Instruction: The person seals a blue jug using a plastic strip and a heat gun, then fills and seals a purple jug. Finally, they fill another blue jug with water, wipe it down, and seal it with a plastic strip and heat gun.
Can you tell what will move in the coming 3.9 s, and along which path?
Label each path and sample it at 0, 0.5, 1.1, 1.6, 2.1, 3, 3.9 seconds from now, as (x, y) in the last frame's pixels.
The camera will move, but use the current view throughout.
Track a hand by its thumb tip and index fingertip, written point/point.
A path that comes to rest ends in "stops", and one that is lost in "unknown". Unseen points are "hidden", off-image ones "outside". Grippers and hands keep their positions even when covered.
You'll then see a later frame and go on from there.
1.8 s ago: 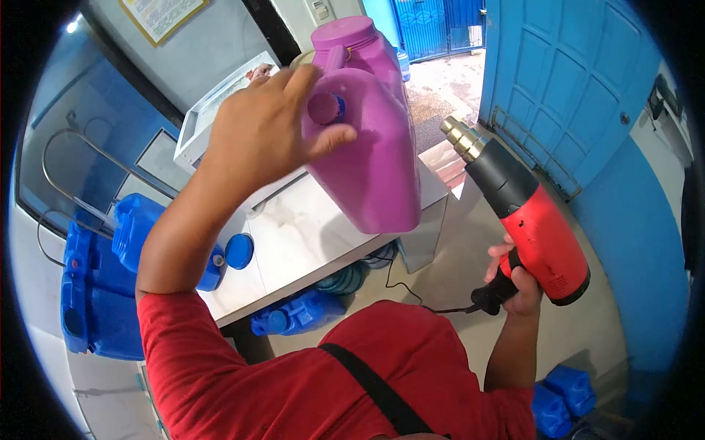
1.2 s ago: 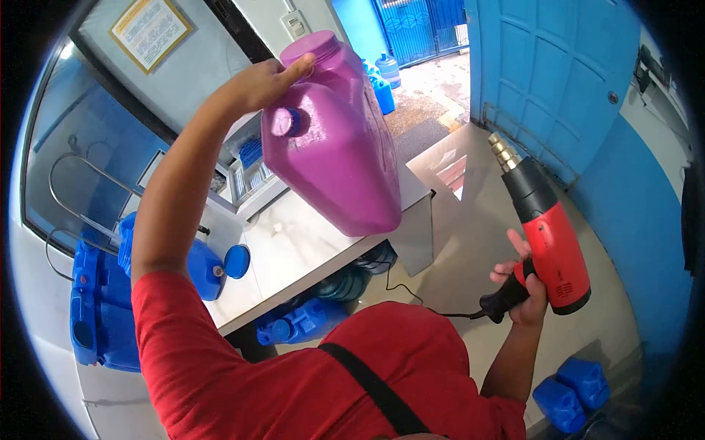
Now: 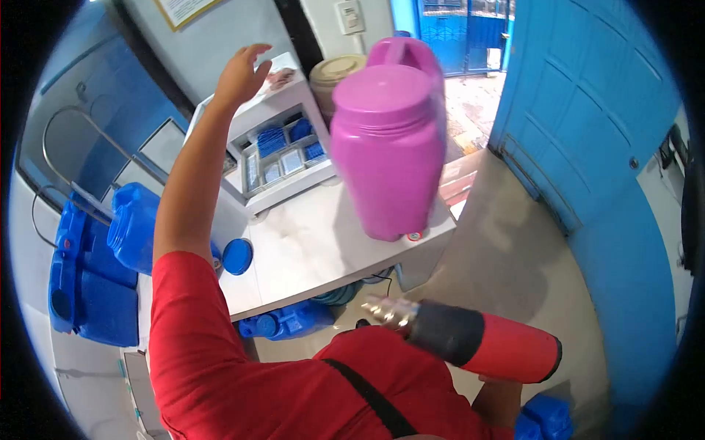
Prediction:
red and black heat gun: (479, 341) (285, 183) (184, 127) (190, 123) stops
printed plastic seal strip: hidden hidden hidden hidden (280, 152) (268, 235) (229, 228)
left hand: (275, 63)/(276, 43) (175, 135)/(177, 126) (201, 140)/(186, 127) (209, 198)/(193, 174) (254, 231)/(248, 207) (253, 231)/(254, 220) (224, 235)/(221, 226)
right hand: (424, 349)/(419, 329) (246, 247)/(245, 213) (200, 122)/(206, 125) (289, 161)/(294, 155) (281, 158)/(288, 156) (277, 240)/(281, 234) (228, 220)/(237, 219)

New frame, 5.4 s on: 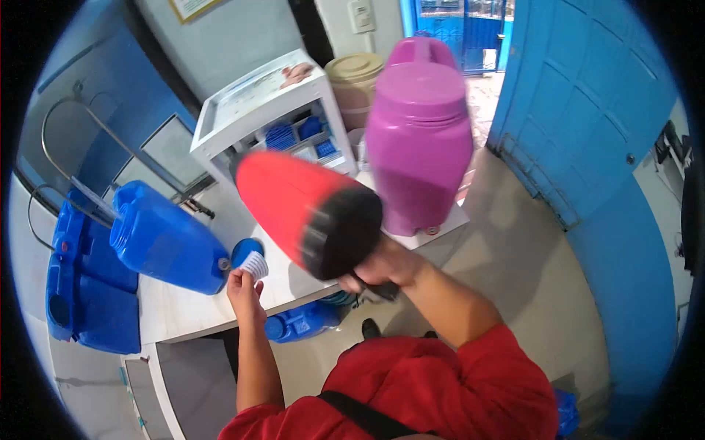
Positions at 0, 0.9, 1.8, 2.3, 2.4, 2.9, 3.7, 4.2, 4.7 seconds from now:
red and black heat gun: (303, 209) (573, 282) (500, 268) (506, 261) (502, 261) (528, 270) (214, 91) (239, 93) (239, 93)
printed plastic seal strip: (253, 266) (431, 229) (428, 227) (428, 228) (428, 227) (431, 229) hidden hidden hidden
left hand: (246, 269)/(247, 268) (436, 231)/(425, 231) (436, 235)/(420, 224) (430, 246)/(418, 232) (430, 246)/(420, 232) (394, 261)/(386, 255) (250, 276)/(248, 274) (230, 288)/(229, 282) (240, 271)/(237, 263)
right hand: (351, 277)/(313, 234) (565, 319)/(560, 299) (506, 299)/(506, 289) (516, 288)/(507, 276) (513, 290)/(503, 277) (537, 306)/(523, 292) (214, 112)/(229, 88) (252, 147)/(256, 147) (259, 173)/(261, 172)

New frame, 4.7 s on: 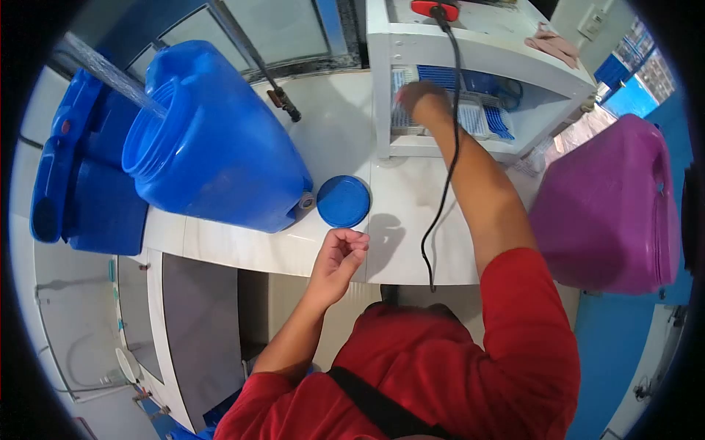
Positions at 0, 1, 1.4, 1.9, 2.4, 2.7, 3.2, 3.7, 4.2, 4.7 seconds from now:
round blue lid: (344, 201) (344, 201) (357, 218) (409, 244) (451, 245) (466, 239) (450, 241) (504, 275) (451, 245) (373, 208)
pink cloth: (553, 45) (553, 45) (545, 38) (439, 224) (404, 294) (422, 295) (504, 215) (513, 203) (440, 330) (426, 239)
left hand: (358, 250)/(356, 236) (367, 249)/(339, 222) (383, 239)/(342, 215) (428, 291)/(393, 231) (388, 309)/(436, 250) (399, 289)/(469, 235) (432, 275)/(490, 195) (528, 361)/(501, 223) (408, 318)/(439, 242) (338, 230)/(337, 219)
right hand: (402, 101)/(404, 100) (496, 90)/(497, 89) (553, 44)/(564, 45) (472, 229)/(477, 191) (455, 321)/(431, 315) (475, 312)/(462, 301) (511, 279)/(515, 241) (529, 243)/(515, 206) (484, 328)/(477, 322) (432, 239)/(429, 233)

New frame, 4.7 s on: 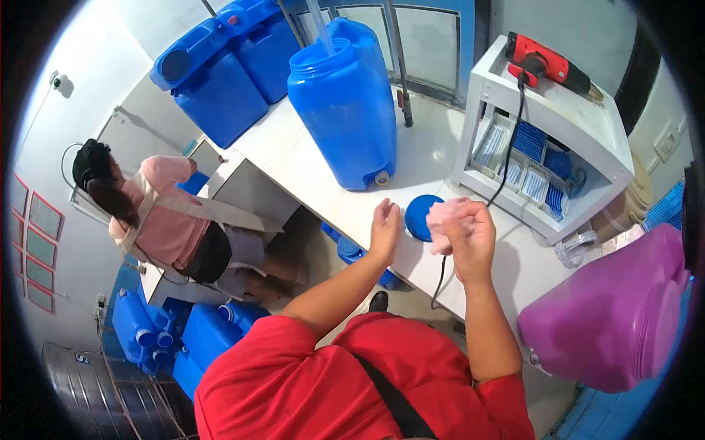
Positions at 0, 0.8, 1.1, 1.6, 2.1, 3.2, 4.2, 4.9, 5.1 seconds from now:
pink cloth: (449, 222) hidden hidden (409, 112) (356, 157) (342, 205) (373, 216) (352, 66) (365, 44)
open blue jug: (345, 104) (355, 101) (356, 100) (335, 95) (335, 95) (335, 95) (335, 95) (326, 97) (339, 92)
left hand: (392, 204)/(396, 200) (290, 59)/(318, 52) (288, 59)/(317, 52) (272, 84)/(273, 74) (351, 143)/(347, 133) (300, 145)/(319, 151) (342, 200)/(347, 188) (300, 75)/(281, 59) (297, 73)/(282, 58)
right hand: (452, 216)/(453, 213) (394, 98)/(398, 93) (408, 108)/(408, 100) (403, 99)/(423, 88) (369, 142)/(374, 136) (363, 184)/(354, 178) (384, 205)/(379, 201) (336, 81)/(349, 53) (369, 49)/(365, 47)

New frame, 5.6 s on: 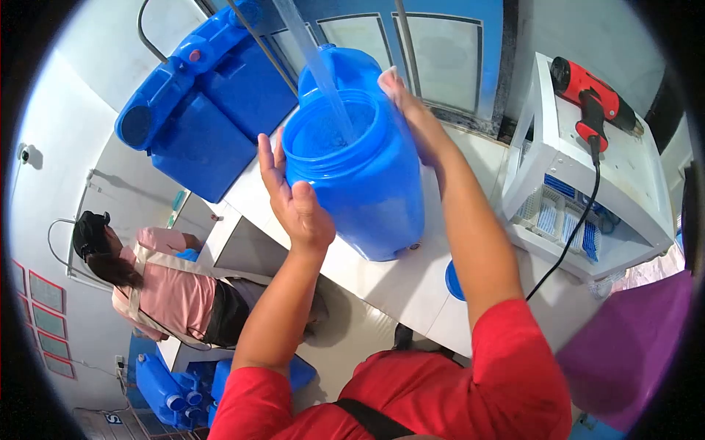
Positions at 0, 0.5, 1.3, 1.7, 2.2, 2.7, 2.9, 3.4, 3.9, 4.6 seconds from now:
pink cloth: (389, 80) (384, 106) (370, 174) (364, 250) (414, 225) (392, 101) (394, 100) (398, 99) (402, 99) (306, 212)
open blue jug: (356, 159) (354, 155) (343, 153) (360, 169) (362, 176) (354, 169) (356, 166) (358, 162) (360, 163) (350, 166)
left hand: (300, 183)/(262, 137) (301, 181)/(264, 137) (241, 104)/(311, 96) (245, 109)/(308, 102) (250, 111)/(309, 102) (249, 116)/(306, 103) (252, 114)/(306, 105) (249, 116)/(309, 101) (253, 114)/(311, 101) (284, 274)/(300, 213)
right hand: (395, 92)/(389, 85) (404, 104)/(382, 114) (341, 233)/(325, 203) (373, 263)/(354, 251) (419, 209)/(415, 192) (410, 123)/(398, 92) (411, 134)/(402, 138) (374, 70)/(361, 73) (406, 106)/(391, 98) (308, 263)/(276, 237)

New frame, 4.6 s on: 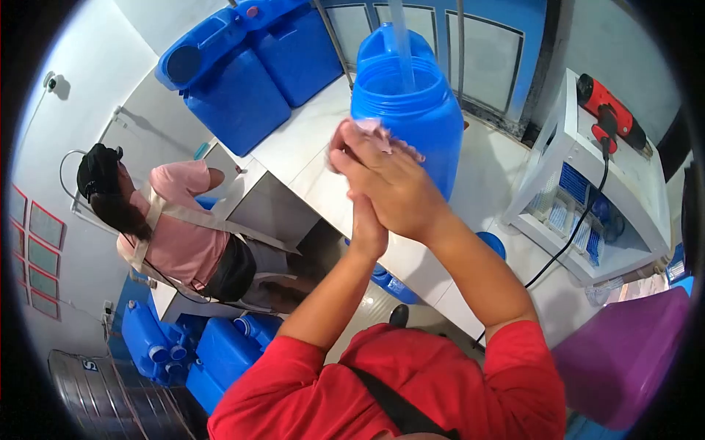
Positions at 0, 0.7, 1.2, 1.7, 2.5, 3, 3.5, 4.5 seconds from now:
round blue lid: (491, 246) (491, 246) (491, 246) (491, 246) (491, 246) (491, 246) (491, 246) (474, 262)
pink cloth: (374, 139) (360, 171) (351, 50) (371, 186) (455, 86) (457, 131) (446, 72) (469, 141)
open blue jug: (413, 115) (413, 115) (408, 120) (407, 127) (405, 128) (399, 124) (403, 129) (400, 131)
left hand: (344, 189)/(362, 144) (363, 172)/(375, 171) (361, 54)/(374, 59) (370, 184)/(381, 180) (383, 144)/(346, 105) (380, 145)/(344, 107) (379, 146)/(342, 108) (473, 290)/(481, 255)
right hand: (364, 187)/(346, 151) (464, 138)/(464, 127) (477, 139)/(458, 118) (471, 141)/(458, 118) (454, 71)/(433, 63) (467, 115)/(450, 104) (443, 73)/(431, 80) (464, 130)/(461, 129)

